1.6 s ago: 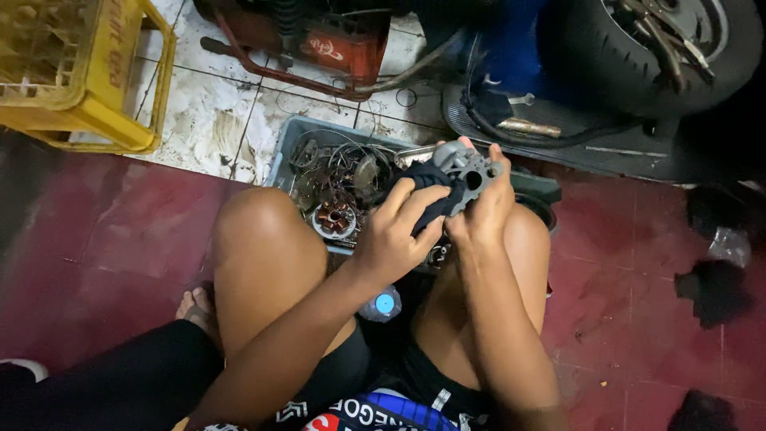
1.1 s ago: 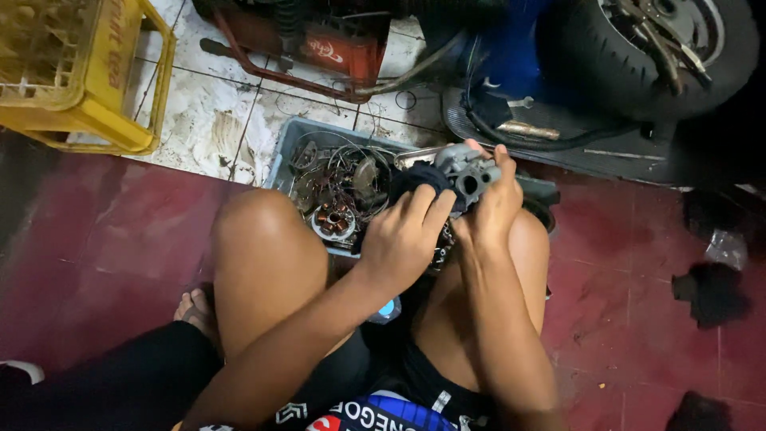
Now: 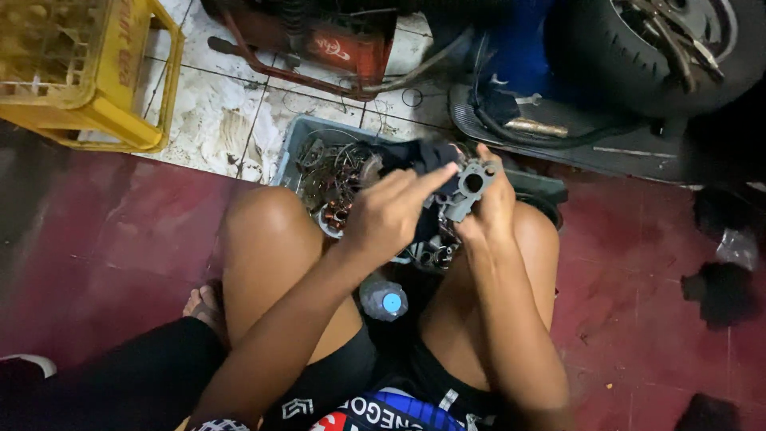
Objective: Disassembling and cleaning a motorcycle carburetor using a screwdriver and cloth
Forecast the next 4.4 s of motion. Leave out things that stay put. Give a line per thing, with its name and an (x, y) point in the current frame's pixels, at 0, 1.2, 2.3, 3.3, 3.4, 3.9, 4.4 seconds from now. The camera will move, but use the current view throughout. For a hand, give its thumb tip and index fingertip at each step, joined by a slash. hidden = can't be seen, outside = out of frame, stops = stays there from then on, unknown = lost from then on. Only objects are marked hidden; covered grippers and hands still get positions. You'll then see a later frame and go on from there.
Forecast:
gray metal carburetor body: (467, 184) (486, 189) (481, 187) (469, 169) (469, 172) (464, 172) (458, 171)
dark cleaning cloth: (421, 164) (423, 170) (425, 174) (438, 202) (438, 199) (431, 197) (431, 230)
left hand: (425, 188)/(454, 167) (424, 192)/(453, 182) (418, 199)/(450, 161) (438, 217)/(443, 188) (441, 202)/(443, 179) (443, 197)/(439, 189) (434, 192)/(430, 181)
right hand: (485, 153)/(467, 154) (498, 142)/(461, 144) (509, 150)/(475, 147) (516, 146)/(481, 143) (517, 147)/(482, 143) (507, 152)/(476, 149) (501, 150)/(477, 152)

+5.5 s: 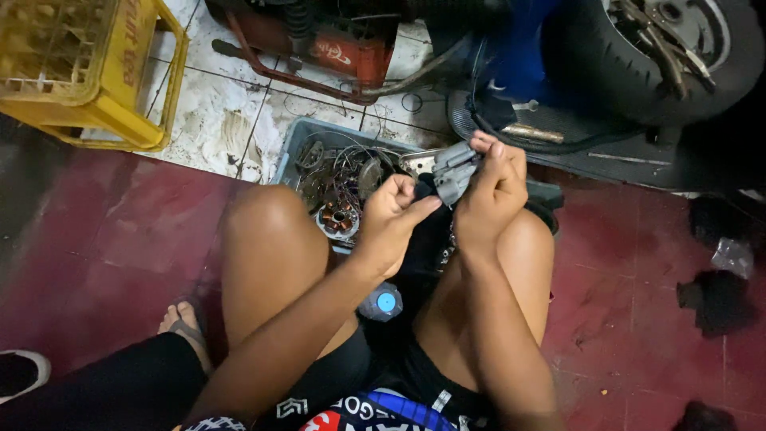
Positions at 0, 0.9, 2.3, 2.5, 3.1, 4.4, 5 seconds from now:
gray metal carburetor body: (455, 171) (452, 179) (451, 171) (446, 173) (481, 159) (479, 204) (469, 202)
dark cleaning cloth: (426, 230) (421, 193) (424, 214) (418, 216) (351, 171) (259, 171) (293, 180)
left hand: (435, 197)/(410, 193) (436, 203)/(414, 214) (425, 196)/(401, 217) (417, 186)/(394, 201) (327, 154)/(314, 158) (221, 164)/(208, 157) (279, 152)/(268, 133)
right hand: (498, 143)/(471, 140) (484, 147)/(454, 152) (494, 147)/(467, 148) (484, 147)/(451, 147) (499, 142)/(492, 141) (459, 211)/(474, 205) (415, 221)/(418, 229)

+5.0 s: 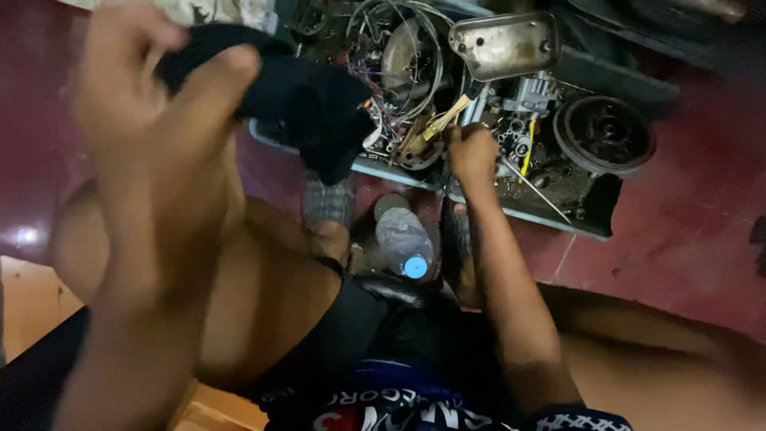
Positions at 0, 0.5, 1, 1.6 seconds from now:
dark cleaning cloth: (281, 98) (314, 86) (300, 104) (300, 104)
left hand: (240, 76)/(207, 42) (318, 70)/(315, 50) (410, 180)/(415, 135) (423, 162)/(418, 130)
right hand: (457, 127)/(459, 136) (420, 143)/(439, 140) (437, 131)/(440, 129) (446, 102)/(445, 118)

